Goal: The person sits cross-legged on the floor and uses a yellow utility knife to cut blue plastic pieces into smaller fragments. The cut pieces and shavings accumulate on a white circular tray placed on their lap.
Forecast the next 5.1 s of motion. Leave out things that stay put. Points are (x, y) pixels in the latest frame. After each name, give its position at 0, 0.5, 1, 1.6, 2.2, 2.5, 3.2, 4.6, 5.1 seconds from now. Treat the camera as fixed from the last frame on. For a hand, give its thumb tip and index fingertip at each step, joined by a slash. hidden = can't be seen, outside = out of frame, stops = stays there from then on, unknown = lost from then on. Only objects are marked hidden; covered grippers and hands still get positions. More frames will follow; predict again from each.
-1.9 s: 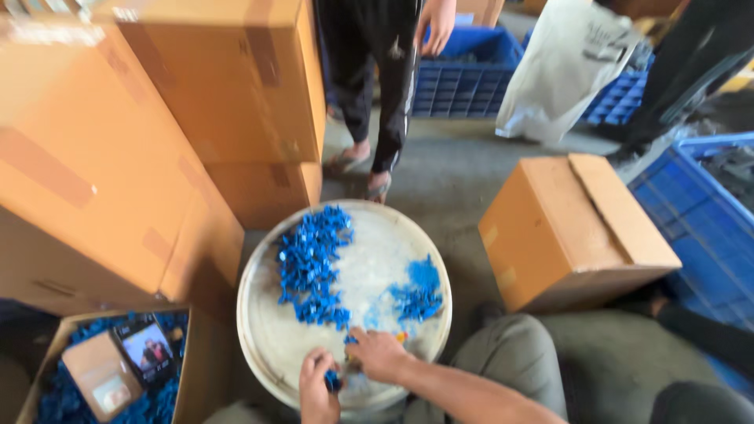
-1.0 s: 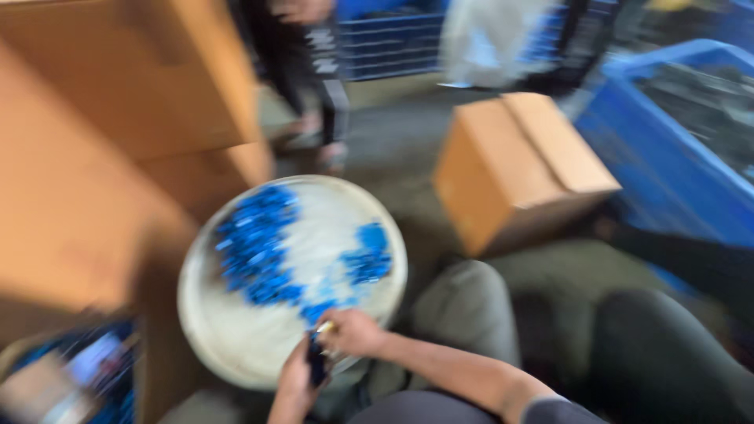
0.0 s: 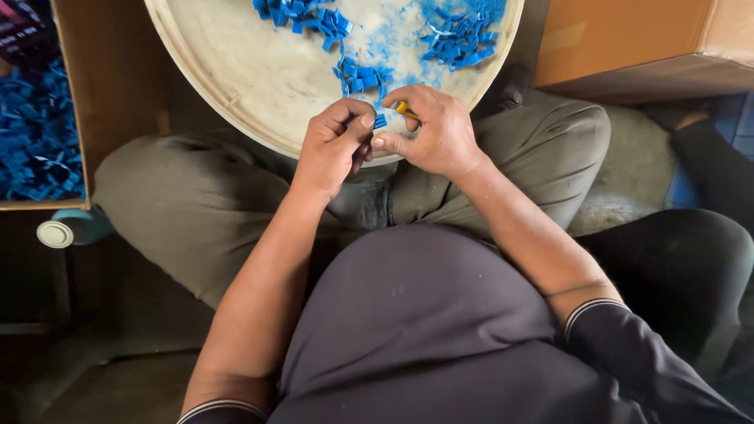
yellow utility knife: (404, 110) (401, 129) (399, 123) (400, 127) (369, 110) (368, 94) (391, 85) (417, 88) (436, 101)
blue plastic clip: (379, 121) (387, 132) (387, 130) (387, 129) (332, 129) (316, 122) (377, 82) (371, 72) (353, 89)
handful of blue plastic clips: hidden hidden hidden hidden (328, 154) (307, 157) hidden hidden hidden
left hand: (367, 119)/(369, 127) (375, 123)/(378, 133) (374, 122)/(377, 133) (375, 121)/(377, 133) (319, 114)/(332, 113) (303, 112)/(315, 112) (366, 78)/(375, 74) (363, 74)/(366, 64) (344, 91)/(344, 79)
right hand: (375, 146)/(392, 103) (371, 146)/(414, 134) (366, 146)/(405, 131) (369, 142)/(408, 136) (351, 119)/(359, 106) (343, 109)/(343, 110) (355, 119)/(390, 87) (352, 103)/(385, 77) (353, 122)/(376, 107)

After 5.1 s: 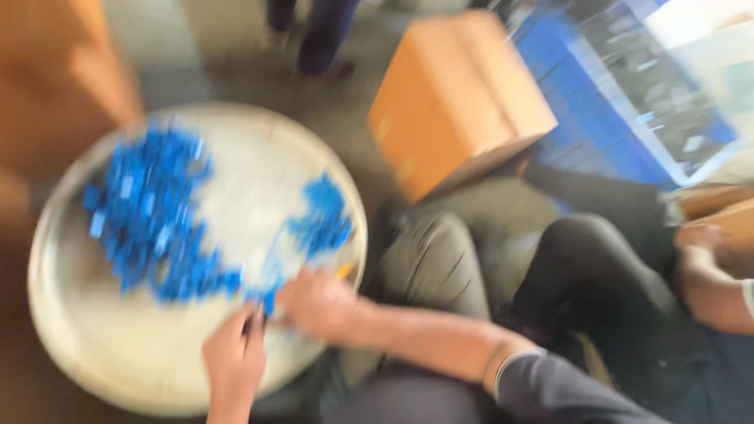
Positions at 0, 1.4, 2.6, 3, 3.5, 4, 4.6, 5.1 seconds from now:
yellow utility knife: (330, 277) (298, 289) (308, 299) (303, 282) (303, 296) (310, 295) (291, 286) (290, 280)
blue plastic clip: (267, 304) (280, 299) (294, 305) (274, 294) (291, 310) (289, 302) (272, 291) (198, 315)
left hand: (261, 310)/(257, 301) (270, 309)/(278, 319) (285, 307)/(296, 310) (278, 307)/(278, 288) (285, 319)/(296, 309) (288, 312)/(294, 300) (285, 300)/(268, 282) (210, 290)/(212, 307)
right hand: (278, 328)/(290, 305) (283, 323)/(287, 286) (286, 323)/(319, 301) (282, 302)/(288, 280) (285, 329)/(313, 297) (286, 316)/(317, 294) (293, 291)/(285, 283) (288, 297)/(286, 284)

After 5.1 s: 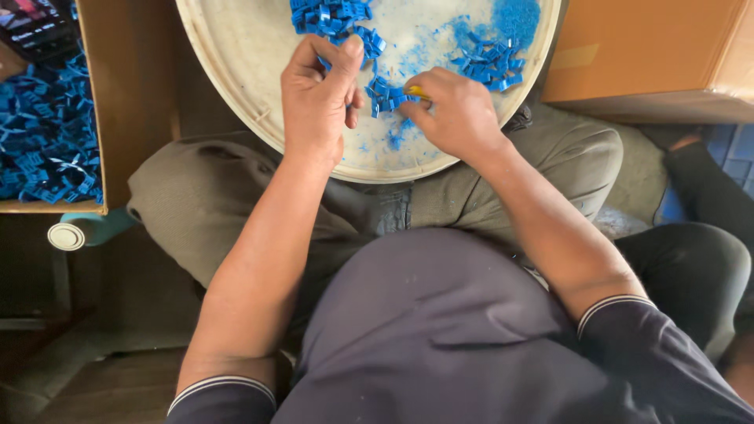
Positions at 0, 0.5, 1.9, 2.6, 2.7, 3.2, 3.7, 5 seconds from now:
yellow utility knife: (417, 92) (400, 67) (446, 126) (445, 126) (445, 128) (447, 131) (465, 104) (442, 126)
blue plastic clip: hidden hidden (431, 135) (433, 134) (434, 135) (437, 131) (426, 114) (434, 111)
handful of blue plastic clips: hidden hidden (396, 167) (400, 165) (401, 166) (404, 164) (402, 147) hidden
left hand: (352, 40)/(339, 63) (384, 50)/(377, 38) (420, 129)/(424, 137) (422, 129)/(428, 136) (423, 130)/(429, 138) (425, 127)/(431, 135) (410, 104)/(427, 104) (425, 111)/(430, 104)
right hand: (405, 108)/(409, 93) (391, 83)/(398, 74) (416, 157)/(438, 125) (415, 150)/(446, 133) (414, 152)/(447, 136) (419, 145)/(452, 140) (436, 109)/(447, 107) (415, 141)/(443, 130)

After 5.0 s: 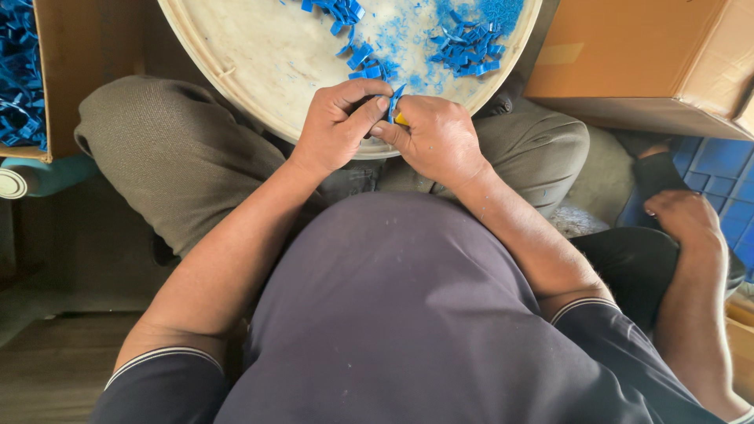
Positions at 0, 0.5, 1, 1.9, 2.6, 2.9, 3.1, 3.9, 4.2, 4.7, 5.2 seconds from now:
yellow utility knife: (402, 119) (402, 125) (439, 109) (438, 107) (420, 104) (412, 107) (409, 115) (421, 99) (408, 88) (395, 101) (399, 103)
blue plastic clip: (395, 102) (388, 96) (389, 99) (382, 94) (390, 97) (396, 115) (397, 119) (397, 101) (383, 89) (385, 93) (386, 98)
handful of blue plastic clips: hidden hidden hidden hidden (358, 138) (359, 146) (360, 148) (360, 145) (352, 110) hidden hidden
left hand: (385, 102)/(392, 94) (380, 96)/(386, 89) (379, 100)/(383, 91) (374, 96)/(382, 89) (381, 99)/(393, 98) (386, 112)/(393, 120) (388, 115)/(395, 123) (384, 111)/(400, 101) (384, 107)/(393, 79) (386, 107)/(387, 80) (390, 112)/(395, 80)
right hand: (372, 131)/(404, 123) (369, 131)/(409, 129) (376, 124)/(405, 100) (374, 124)/(407, 100) (389, 111)/(405, 93) (377, 134)/(404, 108) (376, 137)/(408, 120) (397, 100)/(408, 96) (404, 95)/(393, 76) (395, 109)/(395, 93) (396, 110)/(400, 98)

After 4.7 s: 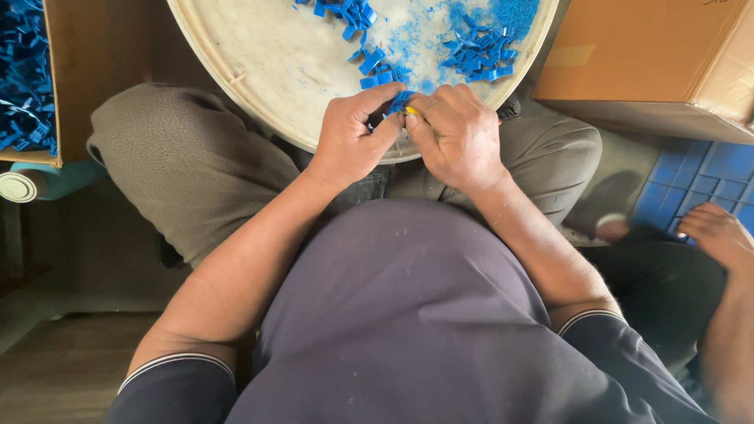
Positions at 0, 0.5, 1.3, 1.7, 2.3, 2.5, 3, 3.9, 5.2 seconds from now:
yellow utility knife: (411, 111) (414, 112) (414, 99) (413, 104) (439, 82) (430, 79) (411, 60) (458, 76) (472, 98)
blue plastic clip: (401, 102) (401, 108) (398, 94) (402, 99) (369, 73) (308, 35) hidden hidden hidden
handful of blue plastic clips: hidden hidden hidden (374, 150) (367, 122) (329, 87) (365, 74) (373, 113) (363, 101)
left hand: (401, 116)/(402, 89) (405, 121)/(411, 90) (399, 117)/(407, 85) (401, 121)/(413, 94) (378, 82)/(381, 71) (319, 41)/(321, 24) (363, 43)/(372, 18) (391, 60)/(401, 68) (387, 105)/(375, 92)
right hand: (411, 119)/(411, 103) (411, 119)/(415, 107) (415, 103)/(412, 97) (414, 108)/(412, 112) (428, 85)/(420, 74) (412, 82)/(412, 67) (401, 69)/(403, 59) (429, 71)/(435, 59) (463, 76)/(471, 66)

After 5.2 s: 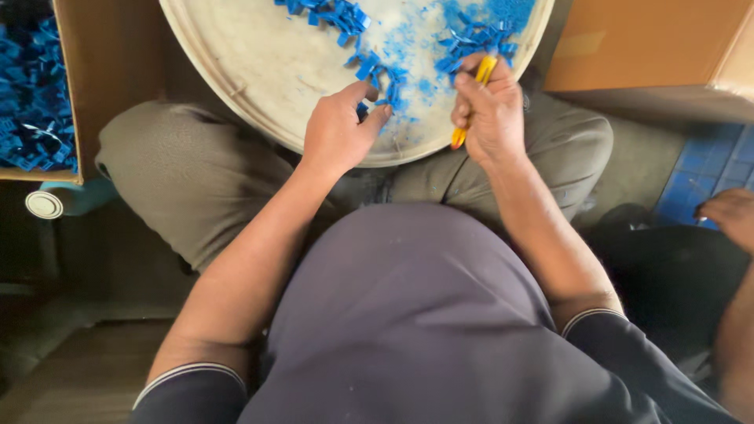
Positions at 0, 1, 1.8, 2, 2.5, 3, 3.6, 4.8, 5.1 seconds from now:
yellow utility knife: (474, 100) (453, 124) (418, 100) (427, 76) (425, 97) (422, 112) (424, 110) (422, 87) (412, 94)
blue plastic clip: hidden (424, 104) (395, 73) (399, 74) (408, 107) (411, 111) (413, 117) (400, 82) (404, 88)
handful of blue plastic clips: (362, 112) (350, 96) (377, 130) (373, 126) (368, 126) (371, 127) (374, 131) (368, 105) (373, 114)
left hand: (386, 113)/(374, 101) (370, 96)/(364, 91) (389, 80)/(405, 79) (388, 81)/(402, 77) (402, 109)/(403, 115) (401, 109)/(405, 117) (405, 113)/(410, 122) (386, 81)/(395, 77) (394, 89)/(399, 80)
right hand: (462, 78)/(471, 68) (434, 109)/(439, 101) (406, 97)/(406, 84) (424, 86)/(420, 64) (395, 130)/(419, 97) (390, 128)/(433, 115) (389, 131)/(426, 122) (384, 118)/(414, 87) (376, 122)/(417, 98)

